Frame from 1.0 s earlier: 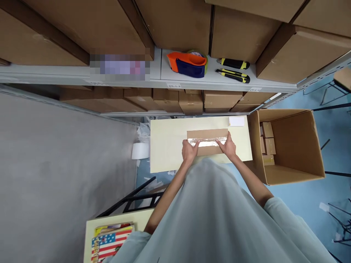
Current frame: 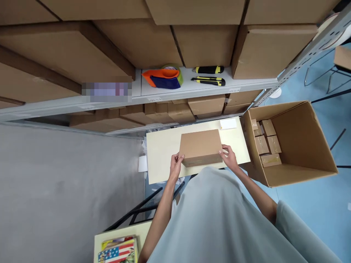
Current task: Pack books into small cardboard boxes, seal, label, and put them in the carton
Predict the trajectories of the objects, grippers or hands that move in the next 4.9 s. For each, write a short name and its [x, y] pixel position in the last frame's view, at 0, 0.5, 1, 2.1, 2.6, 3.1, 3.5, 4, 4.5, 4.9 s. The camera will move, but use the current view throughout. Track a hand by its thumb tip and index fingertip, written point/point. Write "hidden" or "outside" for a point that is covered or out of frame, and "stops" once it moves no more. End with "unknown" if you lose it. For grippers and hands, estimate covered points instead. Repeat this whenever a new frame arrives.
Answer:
small taped cardboard box with label: [201, 148] [206, 150] [235, 159] [280, 131] [269, 122] stops
left hand: [183, 154]/[180, 155] [193, 162]/[189, 161] [216, 170]/[213, 161] [272, 134]/[270, 130] unknown
right hand: [220, 150]/[222, 148] [222, 158]/[224, 147] [258, 175]/[257, 162] [296, 130]/[297, 129] [282, 116]/[285, 114] [271, 131]/[268, 133] [267, 143]/[260, 146] [281, 144]/[272, 144] [250, 180]/[241, 169] outside

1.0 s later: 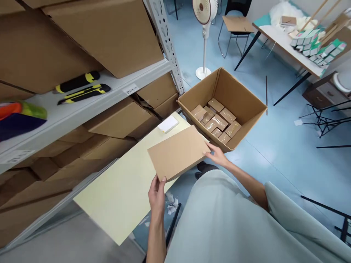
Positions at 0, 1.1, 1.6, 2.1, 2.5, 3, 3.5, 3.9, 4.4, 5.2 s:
small taped cardboard box with label: [179, 153] [218, 101] [211, 99] stops
left hand: [165, 176]/[162, 170] [211, 108]/[209, 106] unknown
right hand: [202, 151]/[201, 140] [226, 93]/[228, 92] [215, 88]/[217, 85] [215, 106]/[216, 109] [214, 118]/[213, 123] [218, 112]/[214, 116] [186, 163]/[183, 158] outside outside outside

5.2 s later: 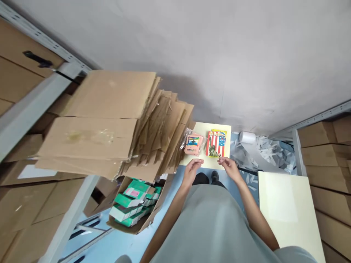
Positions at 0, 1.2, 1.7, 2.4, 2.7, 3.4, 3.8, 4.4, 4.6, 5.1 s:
small pink book: [192, 144] [194, 145] [227, 173] [271, 219] [291, 243] [319, 259] [318, 245] [335, 260] [328, 254] [323, 240]
left hand: [202, 162]/[202, 163] [193, 153]/[194, 148] [225, 171]/[227, 172] [278, 216]/[270, 211] [303, 246]/[291, 236] [326, 257]/[313, 246] [324, 244]/[310, 233] [332, 260]/[325, 252] [325, 242]/[317, 231] [329, 239]/[313, 227]
right hand: [220, 160]/[218, 160] [200, 154]/[200, 154] [230, 177]/[229, 176] [278, 239]/[272, 227] [295, 259]/[286, 247] outside outside/[315, 256] outside/[329, 259] outside/[330, 261] [330, 255]/[325, 251]

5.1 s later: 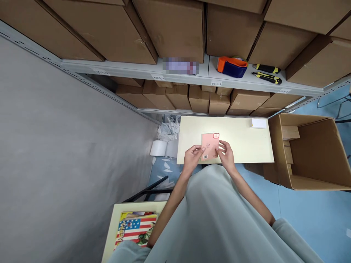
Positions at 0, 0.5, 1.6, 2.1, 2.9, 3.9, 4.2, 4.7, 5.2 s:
small pink book: [210, 146] [211, 145] [212, 143] [216, 147] [217, 142] [209, 141] [212, 143] [211, 144] [198, 139]
left hand: [205, 148]/[204, 148] [206, 145]/[210, 148] [211, 151]/[207, 152] [210, 152]/[207, 146] [218, 155]/[217, 152] [207, 146]/[208, 146] [205, 147]/[208, 144] [202, 147]/[202, 146] [191, 139]/[190, 138]
right hand: [217, 147]/[219, 142] [212, 149]/[212, 146] [213, 155]/[213, 148] [220, 152]/[219, 149] [215, 147]/[214, 147] [208, 149]/[209, 143] [214, 146]/[212, 145] [211, 146]/[211, 144] [201, 137]/[203, 135]

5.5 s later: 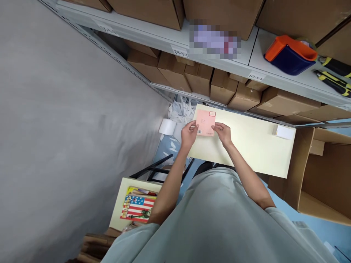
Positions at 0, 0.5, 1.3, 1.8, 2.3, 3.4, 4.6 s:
small pink book: [206, 123] [202, 116] [202, 116] [202, 116] [202, 116] [202, 116] [211, 112]
translucent white foam wrap sheet: hidden [209, 141] [208, 141] [237, 149] [258, 150] [244, 148] [238, 147]
left hand: [198, 125]/[197, 121] [189, 136]/[188, 134] [188, 142]/[187, 137] [214, 151]/[214, 145] [244, 154]/[243, 149] [223, 146]/[224, 144] [209, 114]/[209, 116]
right hand: [211, 125]/[213, 124] [227, 137]/[229, 138] [228, 148]/[227, 148] [266, 162]/[264, 163] [294, 165]/[291, 165] [279, 158]/[278, 157] [212, 122]/[213, 118]

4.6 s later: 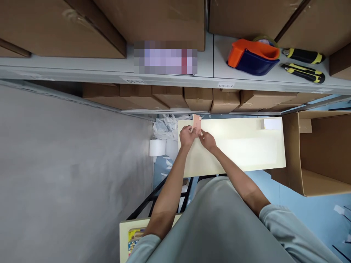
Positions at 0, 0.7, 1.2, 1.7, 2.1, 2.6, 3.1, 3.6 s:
small pink book: [196, 125] [259, 149] [263, 148] [264, 147] [266, 147] [264, 143] [254, 147] [253, 147]
translucent white foam wrap sheet: [233, 153] [233, 153] [233, 153] [235, 148] [237, 147] [236, 147] [229, 147] [228, 147]
left hand: [195, 128]/[194, 131] [251, 150]/[251, 149] [257, 150]/[258, 149] [258, 149]/[258, 149] [259, 149]/[259, 149] [264, 148]/[262, 150] [247, 147]/[248, 148] [248, 147]/[244, 143]
right hand: [200, 135]/[200, 130] [270, 150]/[265, 152] [270, 149]/[267, 148] [274, 148]/[272, 148] [276, 148]/[275, 148] [266, 152]/[263, 152] [261, 149]/[260, 147] [259, 147]/[258, 145]

